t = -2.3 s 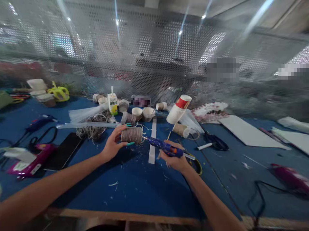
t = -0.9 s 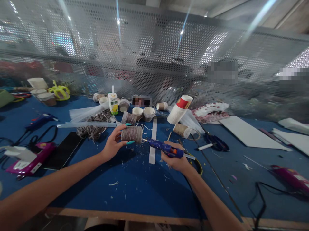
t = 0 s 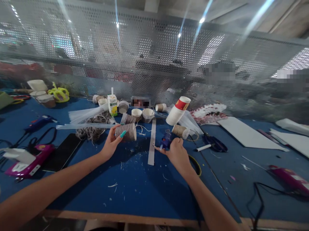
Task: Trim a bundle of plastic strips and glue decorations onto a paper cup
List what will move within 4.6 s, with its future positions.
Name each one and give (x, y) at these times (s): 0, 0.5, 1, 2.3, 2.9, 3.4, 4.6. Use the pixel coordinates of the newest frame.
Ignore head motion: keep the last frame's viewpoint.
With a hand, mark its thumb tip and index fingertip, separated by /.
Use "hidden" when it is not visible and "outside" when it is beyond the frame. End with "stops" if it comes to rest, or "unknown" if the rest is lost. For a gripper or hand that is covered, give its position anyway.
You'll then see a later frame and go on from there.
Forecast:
twine-wrapped paper cup: (126, 132) (128, 135) (131, 140) (134, 143) stops
blue hot glue gun with orange trigger: (167, 141) (160, 146) stops
left hand: (122, 133)/(121, 126) (125, 136)/(123, 128) (127, 139)/(128, 130) (127, 141)/(130, 131) (128, 142)/(129, 131) (128, 143)/(130, 132) (129, 147)/(130, 134)
right hand: (157, 146)/(169, 143) (157, 150)/(159, 138) (152, 162)/(147, 159) (153, 162)/(148, 158) (152, 165)/(147, 162) (155, 169)/(148, 165) (157, 165)/(152, 162)

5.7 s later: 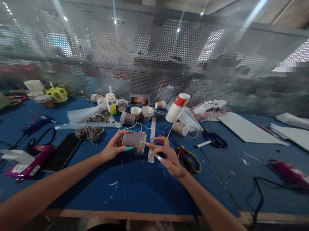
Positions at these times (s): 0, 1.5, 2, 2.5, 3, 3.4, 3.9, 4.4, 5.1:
left hand: (130, 149)/(128, 133) (128, 147)/(127, 148) (126, 147)/(128, 150) (127, 148)/(125, 154) (127, 146)/(125, 151) (111, 125)/(109, 133) (126, 148)/(127, 147) (124, 143)/(123, 149) (123, 137)/(118, 141)
right hand: (158, 158)/(151, 156) (135, 149)/(136, 144) (135, 157)/(139, 146) (150, 157)/(141, 146) (149, 145)/(139, 146) (154, 141)/(143, 146) (149, 145)/(136, 148) (145, 145)/(134, 150) (139, 161)/(135, 155)

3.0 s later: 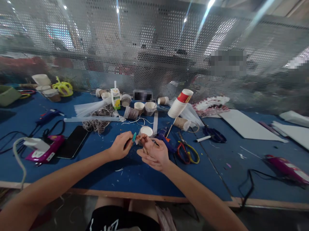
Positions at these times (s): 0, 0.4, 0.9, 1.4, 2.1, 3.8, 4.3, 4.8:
bundle of translucent white plastic strips: (92, 107) (92, 107) (92, 107) (92, 107) (92, 107) (92, 107) (92, 106) (113, 105)
left hand: (132, 138)/(130, 143) (117, 119)/(114, 126) (132, 140)/(132, 139) (129, 136)/(129, 140) (128, 130)/(123, 134) (103, 104)/(103, 100) (96, 105)/(96, 103) unknown
right hand: (153, 137)/(144, 138) (157, 133)/(147, 138) (153, 138)/(141, 140) (149, 137)/(139, 142) (144, 151)/(140, 146) (144, 151)/(144, 153) unknown

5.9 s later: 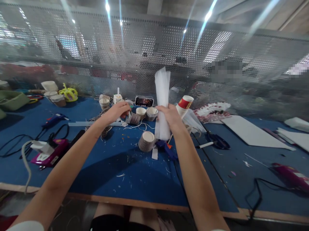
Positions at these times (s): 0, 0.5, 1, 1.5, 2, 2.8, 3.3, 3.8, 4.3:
bundle of translucent white plastic strips: (163, 106) (141, 117) (131, 127) (135, 119) (136, 118) (129, 121) (136, 117) (133, 117) (136, 118)
left hand: (129, 108)/(128, 112) (134, 117)/(125, 122) (127, 129)/(121, 129) (127, 125)/(128, 127) (117, 101)/(110, 108) (120, 103)/(117, 108) (113, 93)/(116, 101) (137, 112)/(132, 109) (126, 113)/(127, 117)
right hand: (155, 106)/(159, 106) (135, 107)/(137, 119) (122, 123)/(127, 132) (124, 120)/(129, 129) (128, 117)/(130, 126) (124, 123)/(130, 117) (130, 119)/(136, 111) (130, 121)/(134, 106) (135, 120)/(136, 113)

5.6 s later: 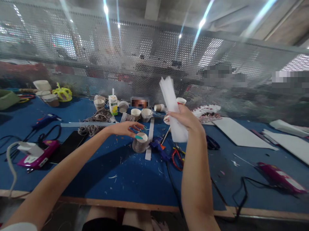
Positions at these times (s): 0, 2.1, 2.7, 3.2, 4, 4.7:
twine-wrapped paper cup: (141, 142) (141, 142) (141, 142) (140, 136) (162, 125) (162, 125)
bundle of translucent white plastic strips: hidden (134, 123) (160, 117) (148, 129) (174, 108) (125, 130)
left hand: (137, 137)/(145, 127) (133, 117)/(128, 122) (120, 108)/(121, 111) (113, 116)/(111, 121) (112, 122)/(115, 124) (110, 122)/(115, 116)

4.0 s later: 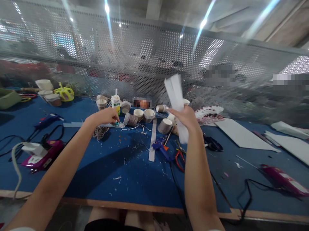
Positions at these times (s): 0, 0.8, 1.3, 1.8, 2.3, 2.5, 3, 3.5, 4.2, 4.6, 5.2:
bundle of translucent white plastic strips: (178, 109) (129, 131) (129, 132) (129, 129) (129, 129) (125, 127) (125, 124) (124, 124) (128, 130) (126, 131) (123, 137)
left hand: (116, 122)/(118, 124) (113, 122)/(118, 116) (112, 103)/(113, 98) (114, 106)/(114, 93) (125, 110)/(120, 101) (127, 115)/(124, 112) (118, 112)/(119, 108) (110, 104)/(112, 102) (122, 120)/(123, 117) (116, 117)/(116, 115) (115, 122)/(115, 120)
right hand: (167, 108)/(173, 108) (121, 123)/(123, 128) (124, 124)/(125, 125) (127, 122)/(128, 121) (126, 122)/(128, 121) (122, 124)/(125, 121) (132, 118)/(131, 124) (133, 118)/(131, 121) (128, 121)/(128, 119) (127, 123)/(129, 118) (123, 129)/(125, 126)

